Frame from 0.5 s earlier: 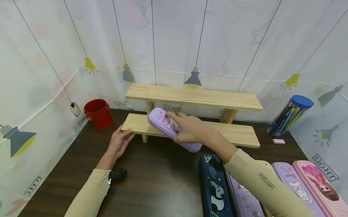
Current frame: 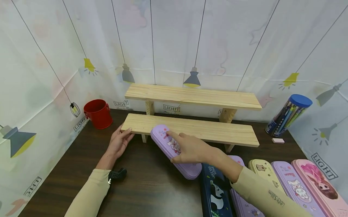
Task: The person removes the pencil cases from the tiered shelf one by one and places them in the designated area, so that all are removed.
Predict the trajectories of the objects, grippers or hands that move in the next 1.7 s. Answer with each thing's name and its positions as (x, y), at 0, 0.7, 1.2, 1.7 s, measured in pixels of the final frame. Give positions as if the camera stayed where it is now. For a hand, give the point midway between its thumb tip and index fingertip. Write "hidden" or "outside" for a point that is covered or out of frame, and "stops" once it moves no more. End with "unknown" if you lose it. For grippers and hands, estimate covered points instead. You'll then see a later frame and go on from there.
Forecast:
lilac cartoon pencil case: (176, 151) (179, 169) (183, 179) (191, 185)
right hand: (175, 145) (177, 160) (181, 168) (191, 175)

